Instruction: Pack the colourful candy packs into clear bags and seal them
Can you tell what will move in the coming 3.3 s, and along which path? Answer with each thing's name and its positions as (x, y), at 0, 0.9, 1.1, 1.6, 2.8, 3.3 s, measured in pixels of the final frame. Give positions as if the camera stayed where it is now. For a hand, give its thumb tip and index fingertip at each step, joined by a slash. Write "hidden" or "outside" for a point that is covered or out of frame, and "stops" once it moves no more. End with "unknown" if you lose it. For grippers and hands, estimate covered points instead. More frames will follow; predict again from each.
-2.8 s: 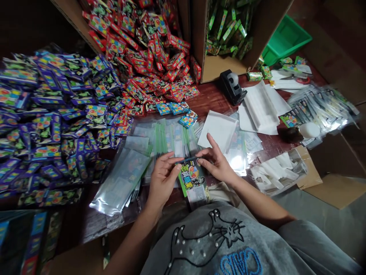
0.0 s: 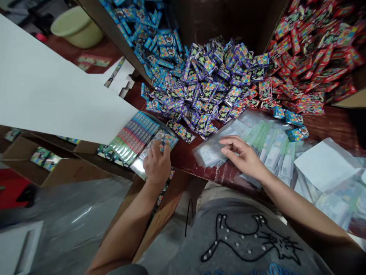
clear bag with green and black printed label: (154, 151) (164, 151) (156, 144) (172, 151) stops
clear bag with green and black printed label: hidden hidden hidden (254, 160) (249, 153) (245, 152)
left hand: (168, 149)/(172, 147) (170, 156)/(163, 143) (159, 144)/(152, 131) (238, 157)/(231, 130) (260, 151)/(249, 147) (246, 155)/(238, 159)
right hand: (222, 150)/(218, 144) (226, 155)/(217, 138) (230, 152)/(220, 136) (254, 149)/(248, 146) (277, 144)/(271, 142) (250, 163)/(255, 169)

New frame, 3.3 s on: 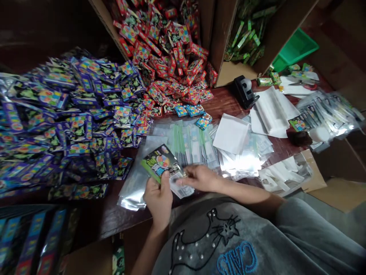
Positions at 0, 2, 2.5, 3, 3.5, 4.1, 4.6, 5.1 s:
clear bag with green and black printed label: (166, 170) (187, 162) stops
blue candy pack: (204, 121) (228, 143) (251, 139) (249, 134) (202, 131) stops
purple candy pack: hidden hidden (232, 137) (225, 137) (217, 137) stops
red candy pack: hidden hidden hidden hidden hidden hidden (237, 134) (229, 140)
green candy pack: hidden hidden hidden hidden hidden (234, 76) (245, 137) (250, 132)
right hand: (178, 176)/(186, 177) (228, 157)/(229, 139) (249, 150)/(253, 125) (247, 150)/(255, 114) (228, 78)/(226, 67) (243, 74)/(240, 72) (241, 146)/(244, 121) (228, 150)/(229, 127)

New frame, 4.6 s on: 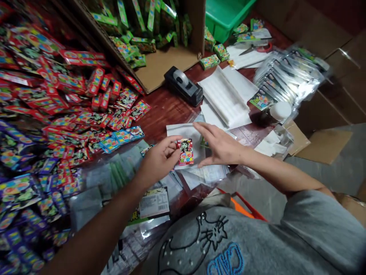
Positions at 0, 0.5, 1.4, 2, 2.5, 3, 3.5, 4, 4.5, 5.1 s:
clear bag with green and black printed label: (146, 205) (146, 205) (146, 205) (136, 215) (157, 210) (164, 210) (161, 206) (167, 204) (150, 204) (158, 206)
blue candy pack: (153, 158) (153, 156) (172, 164) (168, 178) (178, 194) hidden hidden hidden hidden hidden
purple candy pack: (169, 158) (169, 158) hidden hidden hidden (185, 190) (174, 190) hidden hidden hidden
red candy pack: (185, 151) (186, 155) hidden hidden hidden (194, 185) (185, 187) (186, 185) (185, 189) (184, 192)
green candy pack: (205, 142) (208, 134) stops
left hand: (183, 151)/(184, 139) (154, 171)/(151, 140) (172, 175)/(161, 142) (154, 212)/(129, 194) (172, 213)/(152, 194) (177, 211)/(159, 194) (172, 207)/(151, 191) (178, 206)/(161, 189) (167, 202)/(140, 191) (174, 206)/(149, 190)
right hand: (196, 162)/(190, 130) (188, 167)/(180, 139) (175, 178)/(165, 149) (178, 193)/(163, 171) (186, 213)/(166, 186) (192, 198)/(171, 187) (188, 206)/(159, 185) (195, 193)/(176, 177) (193, 196)/(176, 182) (192, 195)/(169, 185)

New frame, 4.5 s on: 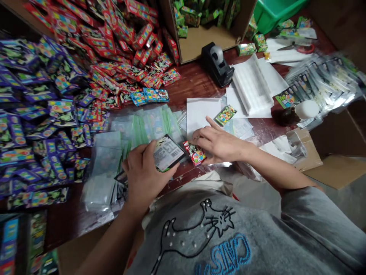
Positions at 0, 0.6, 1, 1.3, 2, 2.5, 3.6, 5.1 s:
clear bag with green and black printed label: (161, 156) (167, 160) (176, 154) (181, 154) (187, 165) (188, 168) (184, 170) (190, 159)
red candy pack: (195, 153) (195, 152) (185, 143) (183, 129) hidden hidden hidden hidden
green candy pack: (225, 115) (225, 115) (225, 115) (225, 116) (185, 118) (187, 140) hidden hidden
left hand: (174, 162)/(156, 142) (180, 167)/(164, 143) (186, 163)/(165, 135) (182, 145)/(173, 130) (180, 146)/(173, 141) (181, 151)/(168, 144) (170, 155)/(167, 152) (187, 129)/(186, 126)
right hand: (200, 162)/(189, 144) (201, 158)/(184, 141) (188, 165)/(172, 136) (208, 130)/(216, 98) (190, 123)/(166, 93) (188, 137)/(176, 133) (190, 156)/(192, 143) (211, 98)/(210, 98)

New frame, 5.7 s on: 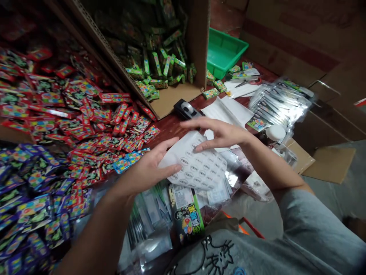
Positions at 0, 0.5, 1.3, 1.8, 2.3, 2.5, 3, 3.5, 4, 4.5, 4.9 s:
clear bag with green and black printed label: (186, 210) (186, 210) (186, 210) (186, 210) (186, 210) (186, 210) (176, 234) (168, 236) (175, 249) outside outside
white sticker sheet: (194, 162) (202, 166) (201, 157) (199, 158) (200, 161) stops
left hand: (182, 164)/(179, 139) (186, 146)/(181, 150) (191, 142)/(187, 145) (192, 140)/(188, 144) (182, 157)/(176, 148) (173, 187)/(174, 187) (163, 212)/(167, 210) (146, 227)/(134, 225) (162, 264)/(151, 248) (159, 268)/(149, 252) (146, 269)/(144, 262)
right hand: (196, 150)/(184, 132) (208, 137)/(214, 146) (210, 133)/(206, 134) (207, 135)/(201, 128) (212, 141)/(210, 112) (198, 169)/(190, 137) (170, 206)/(151, 181) (175, 212)/(170, 171) (170, 222)/(177, 174) (175, 242)/(171, 212) (163, 259)/(156, 214)

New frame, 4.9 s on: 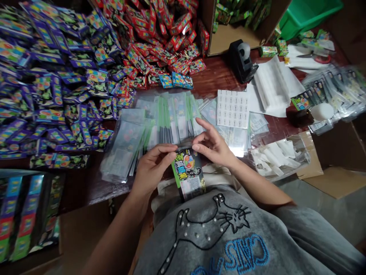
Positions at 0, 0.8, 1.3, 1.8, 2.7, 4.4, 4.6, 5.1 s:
clear bag with green and black printed label: (189, 173) (189, 168) (185, 171) (104, 205) outside stops
clear bag with green and black printed label: hidden hidden hidden hidden hidden (169, 139) (156, 135) (167, 122)
left hand: (175, 152)/(171, 151) (180, 153)/(177, 152) (179, 151)/(177, 150) (82, 200)/(98, 183) (86, 161)/(43, 150) (164, 142)/(165, 145) (154, 140)/(155, 146) (107, 92)/(97, 76)
right hand: (192, 149)/(193, 120) (191, 147)/(190, 143) (185, 147)/(184, 144) (72, 183)/(46, 174) (159, 130)/(157, 118) (167, 124)/(174, 127) (163, 140)/(167, 135) (186, 82)/(168, 78)

